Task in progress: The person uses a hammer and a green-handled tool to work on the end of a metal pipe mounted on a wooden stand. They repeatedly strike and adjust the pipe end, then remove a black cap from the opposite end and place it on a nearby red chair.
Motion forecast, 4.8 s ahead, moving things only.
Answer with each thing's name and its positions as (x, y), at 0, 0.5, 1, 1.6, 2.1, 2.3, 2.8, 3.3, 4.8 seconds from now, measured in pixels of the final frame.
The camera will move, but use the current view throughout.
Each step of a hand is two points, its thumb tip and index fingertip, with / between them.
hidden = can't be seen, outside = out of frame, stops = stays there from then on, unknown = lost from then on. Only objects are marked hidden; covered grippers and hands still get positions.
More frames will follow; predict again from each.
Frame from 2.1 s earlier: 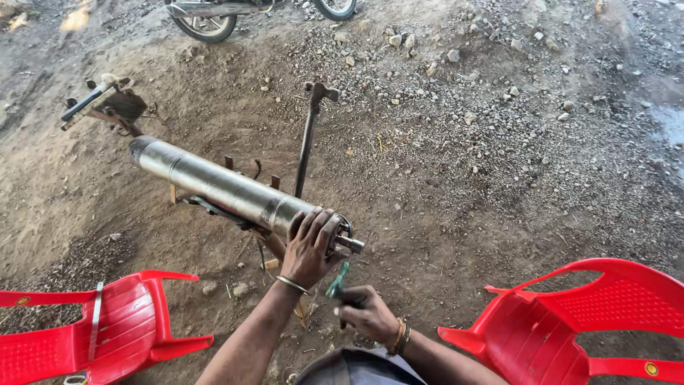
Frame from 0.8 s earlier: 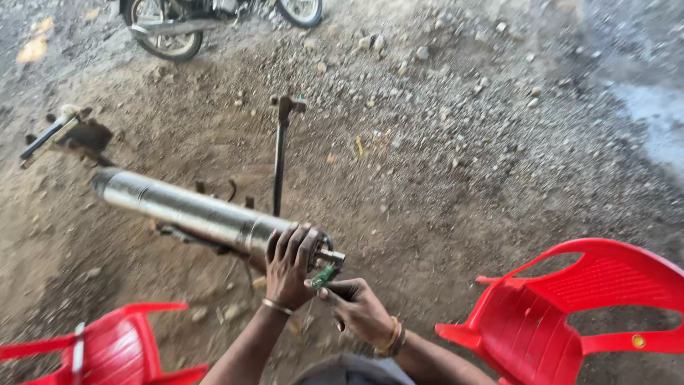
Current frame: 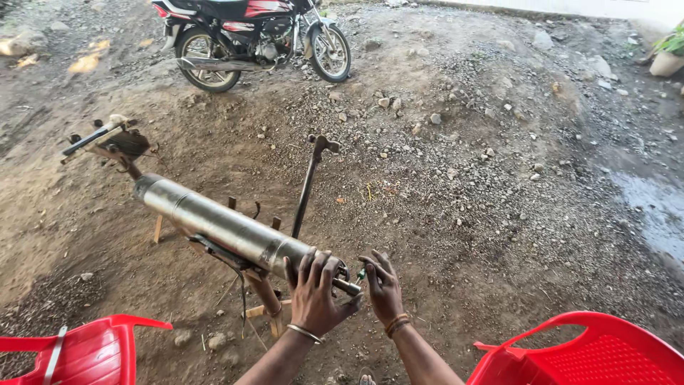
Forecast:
green-handled screwdriver: (361, 275) (354, 313) (340, 316) (364, 273) (337, 325) (339, 310) (364, 277) (343, 299) (337, 313)
left hand: (359, 296)/(333, 262) (359, 298)/(333, 261) (340, 297)/(334, 262) (350, 308)/(330, 260) (331, 292)/(330, 258) (334, 301)/(330, 257) (328, 293)/(333, 259) stops
right hand: (367, 263)/(361, 255) (344, 319)/(341, 313) (329, 333)/(333, 311) (372, 257)/(365, 258) (340, 350)/(324, 348) (342, 336)/(327, 321) (375, 274)/(362, 263) (350, 309)/(330, 305) (342, 331)/(328, 322)

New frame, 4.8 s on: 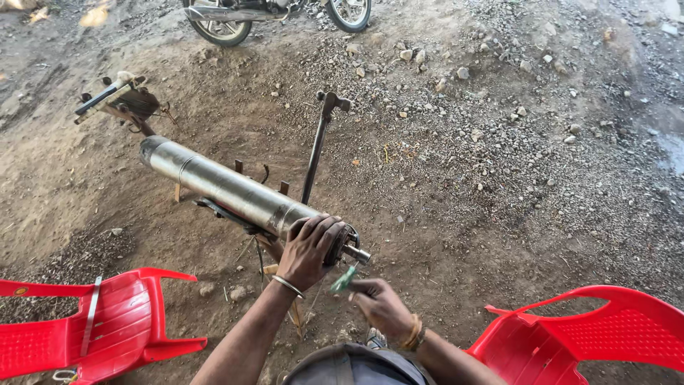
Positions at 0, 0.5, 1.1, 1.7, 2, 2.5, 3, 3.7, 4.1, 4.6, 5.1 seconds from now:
green-handled screwdriver: (345, 278) (375, 224) (376, 229) (343, 289) (377, 226) (347, 269) (356, 275) (350, 285) (378, 226) (357, 271) (359, 267)
right hand: (350, 296)/(336, 287) (384, 235)/(372, 219) (395, 230)/(387, 210) (353, 312)/(336, 306) (392, 227)/(377, 212) (354, 292)/(344, 295) (368, 285)/(348, 277) (366, 296)/(341, 281) (386, 228)/(374, 195) (351, 292)/(344, 274) (350, 269)/(345, 274)

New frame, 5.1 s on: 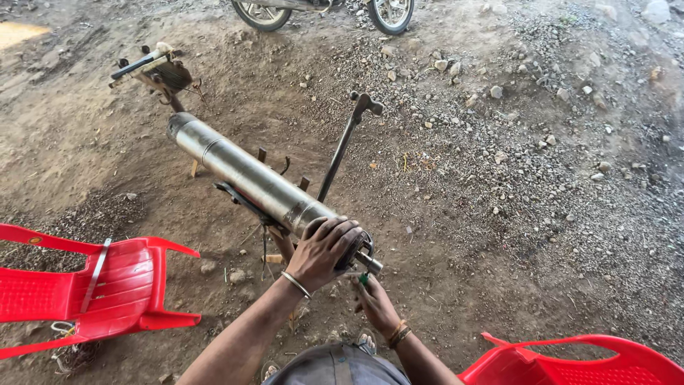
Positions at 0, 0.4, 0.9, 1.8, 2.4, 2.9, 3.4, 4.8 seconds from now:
long steel cylindrical pipe: (265, 186) (266, 182) (265, 184) (276, 191) (258, 198) stops
green-handled screwdriver: (364, 279) (352, 294) (334, 286) (342, 290) (328, 294) (334, 296) (368, 257) (380, 260)
left hand: (351, 263)/(358, 228) (350, 254)/(361, 224) (350, 265)/(359, 225) (260, 157)/(221, 128) (212, 115)/(177, 122) (208, 112)/(184, 124) (208, 115)/(183, 124) (199, 113)/(177, 115)
right hand: (355, 280)/(349, 283) (359, 281)/(345, 293) (353, 266)/(336, 278) (355, 270)/(339, 283) (341, 280)/(327, 291) (339, 285)/(331, 289) (369, 259)/(370, 245) (367, 260)/(377, 242)

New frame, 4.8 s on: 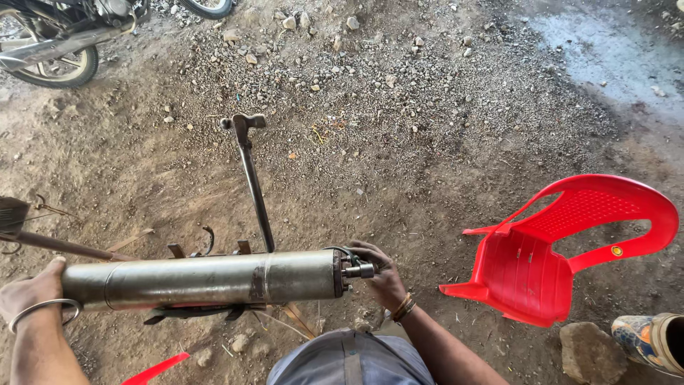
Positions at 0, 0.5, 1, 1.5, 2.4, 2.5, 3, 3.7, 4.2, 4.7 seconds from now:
long steel cylindrical pipe: (205, 280) (205, 278) (203, 278) (205, 276) (191, 285) (193, 285) (196, 284) (192, 283) (197, 301) (188, 302)
green-handled screwdriver: (363, 260) (357, 253) (372, 303) (370, 215) (375, 214) (373, 210) (376, 211) (338, 152) (273, 120) (264, 105)
swivel cradle with long hammer-headed handle: (254, 187) (254, 187) (254, 187) (254, 187) (254, 187) (254, 187) (254, 187) (202, 178) (146, 208) (134, 204)
left hand: (65, 252)/(38, 271) (66, 251)/(44, 273) (63, 255)/(38, 277) (56, 256)/(34, 276) (48, 261)/(29, 280) (47, 262)/(30, 281) (47, 262)/(33, 276) (5, 322)/(6, 354) outside outside
right hand: (353, 267)/(350, 246) (359, 254)/(351, 243) (366, 342)/(376, 296) (354, 231)/(360, 227) (356, 237)/(338, 240) (353, 230)/(338, 238) (355, 235)/(343, 233) (323, 170)/(309, 180) (255, 114)/(247, 138) (248, 111)/(245, 131)

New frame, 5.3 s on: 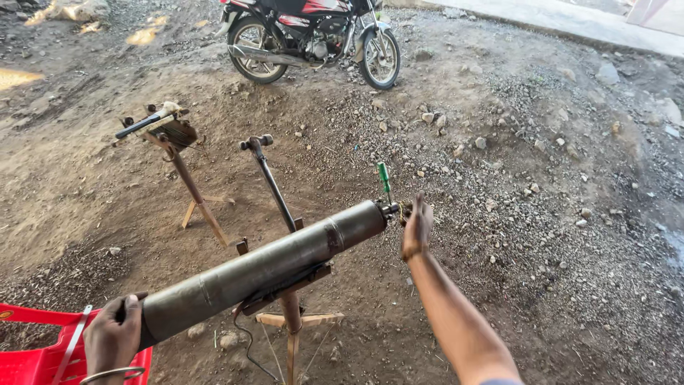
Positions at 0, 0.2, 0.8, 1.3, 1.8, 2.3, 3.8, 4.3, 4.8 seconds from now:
long steel cylindrical pipe: (267, 267) (265, 274) (255, 278) (258, 284) (268, 301) (283, 305) (277, 311) stops
swivel cradle with long hammer-headed handle: (274, 187) (275, 188) (251, 195) (204, 218) (167, 264) (172, 258) stops
left hand: (134, 292)/(138, 289) (140, 297)/(141, 294) (177, 305)/(191, 301) (232, 361)/(239, 357) outside/(293, 372) outside/(303, 381) outside outside outside
right hand: (423, 189)/(413, 200) (361, 263)/(365, 256) (220, 358)/(252, 302) (213, 382)/(258, 322) outside outside outside outside outside

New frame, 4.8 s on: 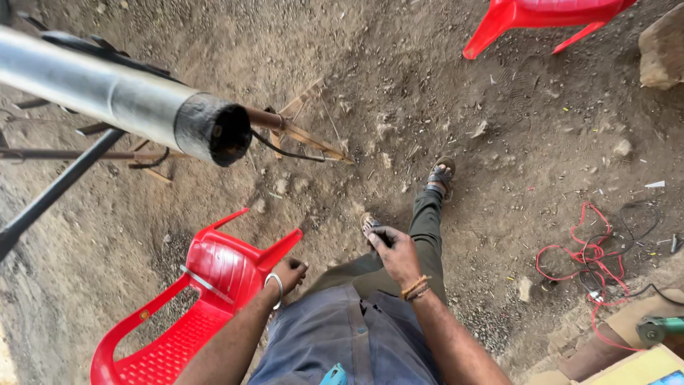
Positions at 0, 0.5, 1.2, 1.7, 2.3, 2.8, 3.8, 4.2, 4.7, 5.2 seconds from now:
long steel cylindrical pipe: (96, 91) (96, 91) (51, 76) (75, 59) (56, 54) (39, 53) (44, 44) (51, 43) (42, 46) (20, 44)
left hand: (316, 256)/(311, 267) (317, 261)/(312, 272) (131, 154)/(183, 118) (158, 82)/(193, 88) (152, 75)/(187, 71) (109, 118)/(152, 53) (100, 87)/(159, 55) (125, 47)/(172, 63) (108, 77)/(167, 61) (97, 103)/(151, 42)
right hand: (367, 233)/(365, 231) (350, 209)/(345, 202) (343, 219)/(345, 215) (227, 128)/(250, 60) (175, 115)/(203, 77) (204, 140)/(172, 45) (192, 124)/(205, 46) (198, 127)/(193, 44) (215, 130)/(156, 43) (216, 145)/(199, 51)

